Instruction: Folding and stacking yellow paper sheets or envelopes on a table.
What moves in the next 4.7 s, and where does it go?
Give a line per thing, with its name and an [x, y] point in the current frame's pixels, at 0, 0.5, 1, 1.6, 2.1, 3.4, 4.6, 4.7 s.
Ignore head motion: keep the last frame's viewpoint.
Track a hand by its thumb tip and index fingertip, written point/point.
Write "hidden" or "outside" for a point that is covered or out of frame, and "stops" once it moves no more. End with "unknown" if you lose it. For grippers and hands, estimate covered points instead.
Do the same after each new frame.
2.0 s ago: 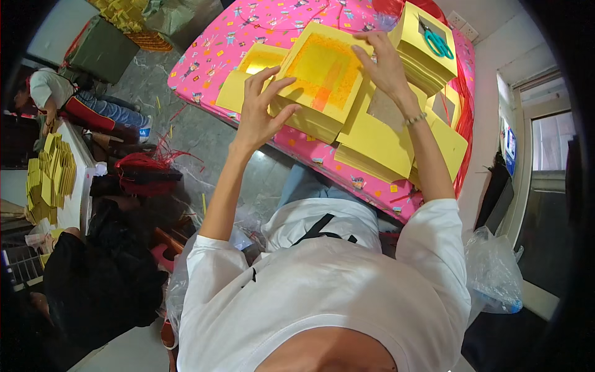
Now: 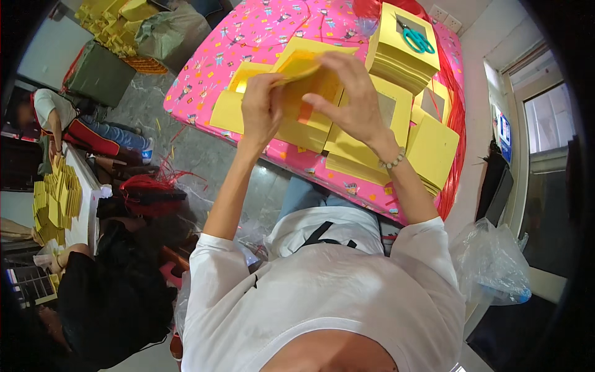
yellow joss paper bundle: [305, 76] [298, 63] [298, 67] [323, 88] [314, 71] [327, 78] [328, 124] [318, 123]
left hand: [278, 89]/[282, 80] [254, 79]/[248, 66] [254, 83]/[249, 68] [303, 89]/[304, 69] [302, 68]/[289, 54] [312, 67]/[308, 58] [309, 114]/[303, 98] [302, 114]/[296, 96]
right hand: [314, 93]/[322, 74] [361, 46]/[354, 35] [365, 49]/[356, 52] [329, 61]/[314, 56] [342, 73]/[333, 53] [337, 87]/[337, 60] [351, 92]/[343, 89] [338, 115]/[333, 113]

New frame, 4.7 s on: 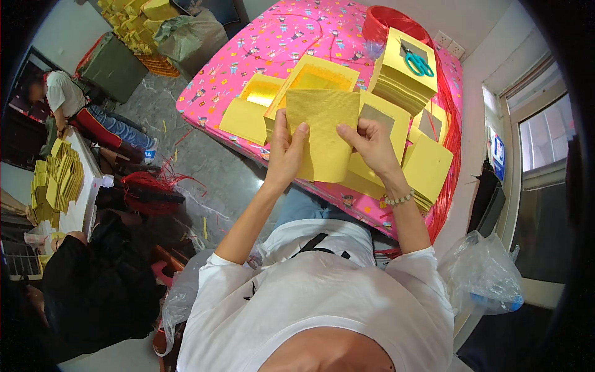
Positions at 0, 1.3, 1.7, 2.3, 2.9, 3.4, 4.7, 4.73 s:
yellow joss paper bundle: [321, 133] [307, 147] [331, 125] [364, 135] [356, 118] [256, 54] [244, 116] [244, 117]
creased yellow paper with gold foil: [251, 105] [251, 105] [251, 105] [262, 109] [248, 113] [247, 119] hidden hidden
left hand: [307, 124]/[303, 107] [292, 142]/[289, 129] [252, 90]/[255, 81] [282, 75]/[275, 76] [262, 84]/[255, 90] [249, 128]/[245, 123] [246, 123]/[242, 123] [246, 123]/[243, 123]
right hand: [340, 127]/[335, 125] [329, 131]/[325, 129] [359, 132]/[354, 123] [390, 147]/[386, 135] [382, 126]/[377, 113] [277, 46]/[277, 42] [308, 86]/[304, 79] [312, 89]/[308, 83]

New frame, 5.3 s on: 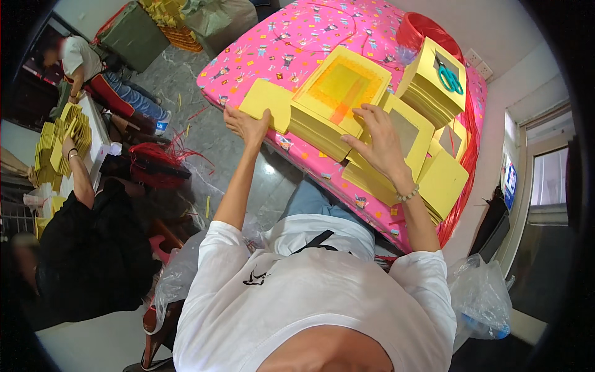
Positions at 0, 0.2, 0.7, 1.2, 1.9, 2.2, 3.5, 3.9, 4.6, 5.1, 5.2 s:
yellow joss paper bundle: [266, 103] [273, 102] [279, 98] stops
yellow joss paper bundle: [342, 88] [342, 88] [342, 88] [342, 88] [347, 92] [349, 91] [341, 73] [342, 78] [371, 102] [359, 90] [356, 92]
left hand: [265, 111]/[227, 106] [274, 105]/[244, 86] [315, 126]/[301, 86] [315, 126]/[303, 88] [319, 124]/[322, 117] [321, 120]/[321, 115] [298, 78]/[293, 64] [301, 80]/[294, 65] [360, 100]/[362, 79] [350, 86]/[342, 66] [348, 84]/[345, 70]
right hand: [350, 133]/[360, 113] [367, 100]/[376, 84] [365, 69]/[371, 62] [362, 74]/[370, 64] [353, 138]/[359, 135] [355, 132]/[359, 132] [381, 84]/[388, 71] [380, 84]/[387, 73] [369, 88]/[355, 70] [404, 80]/[373, 73] [393, 86]/[371, 80]

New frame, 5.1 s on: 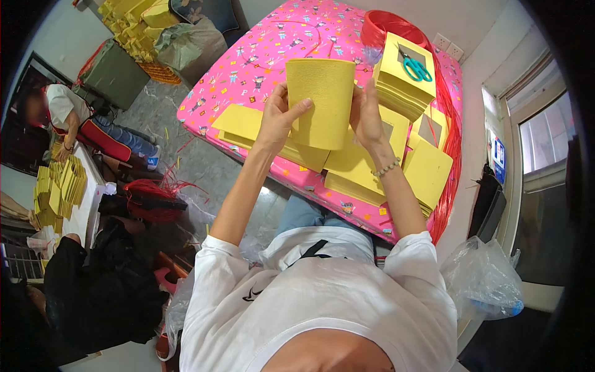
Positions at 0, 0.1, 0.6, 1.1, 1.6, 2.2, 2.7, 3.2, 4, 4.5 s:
yellow joss paper bundle: [320, 100] [318, 103] [326, 103] [325, 104] [326, 107] [319, 135] [307, 136] [290, 132] [229, 104] [245, 125]
left hand: [312, 99]/[302, 81] [310, 97]/[306, 84] [319, 93]/[322, 87] [319, 95]/[322, 86] [316, 99]/[311, 82] [309, 123]/[306, 106] [295, 124]/[292, 107] [277, 124]/[273, 111] [215, 108]/[215, 102] [238, 125]/[233, 121]
right hand: [363, 81]/[334, 81] [352, 90]/[333, 88] [340, 97]/[335, 90] [341, 101]/[336, 90] [337, 107]/[337, 91] [346, 100]/[340, 100] [328, 132]/[326, 136] [318, 147]/[318, 151] [313, 123]/[313, 114] [319, 133]/[318, 120]

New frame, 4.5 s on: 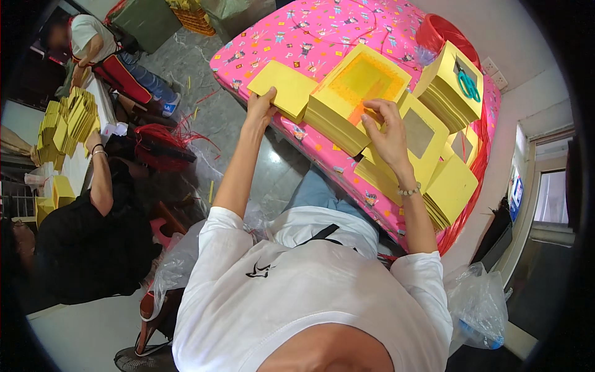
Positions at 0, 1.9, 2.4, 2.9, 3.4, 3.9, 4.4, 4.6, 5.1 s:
yellow joss paper bundle: [360, 88] [367, 85] [369, 84] [376, 79] [381, 79] [383, 83] [391, 93] [390, 95] [393, 101]
left hand: [274, 87]/[270, 81] [337, 112]/[338, 105] [342, 112]/[345, 103] [341, 87]/[350, 78] [353, 90]/[355, 69] [366, 83]/[365, 65] [375, 74]/[378, 74] [376, 77]/[377, 77] [379, 82]/[384, 86]
right hand: [366, 116]/[367, 103] [371, 124]/[373, 126] [373, 121]/[375, 123] [386, 110]/[415, 88] [367, 115]/[385, 78] [375, 106]/[387, 83] [399, 103]/[392, 91] [400, 102]/[392, 93] [402, 108]/[393, 98]

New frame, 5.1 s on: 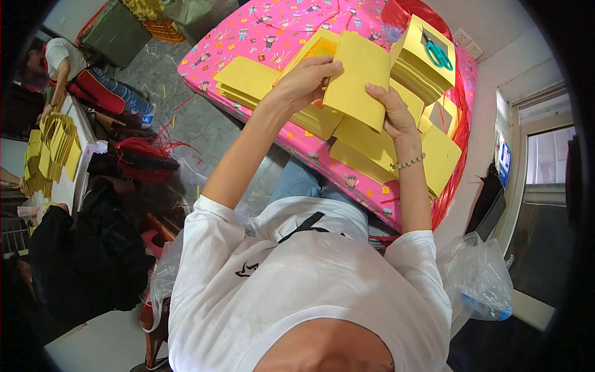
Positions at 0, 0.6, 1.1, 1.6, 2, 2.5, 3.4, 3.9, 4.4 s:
yellow joss paper bundle: [358, 79] [371, 89] [376, 99] [362, 99] [358, 107] [347, 101] [332, 78] [338, 99] [330, 96]
left hand: [340, 62]/[347, 66] [353, 83]/[355, 70] [354, 97]/[353, 82] [345, 88]/[346, 76] [341, 94]/[343, 83] [335, 87]/[336, 76] [317, 69]/[318, 56] [321, 86]/[322, 73] [314, 85]/[315, 75]
right hand: [368, 85]/[360, 77] [375, 97]/[372, 86] [375, 111]/[375, 98] [379, 89]/[374, 80] [388, 82]/[382, 80] [367, 101]/[361, 101] [352, 109]/[349, 110] [372, 76]/[365, 81] [357, 87]/[354, 93]

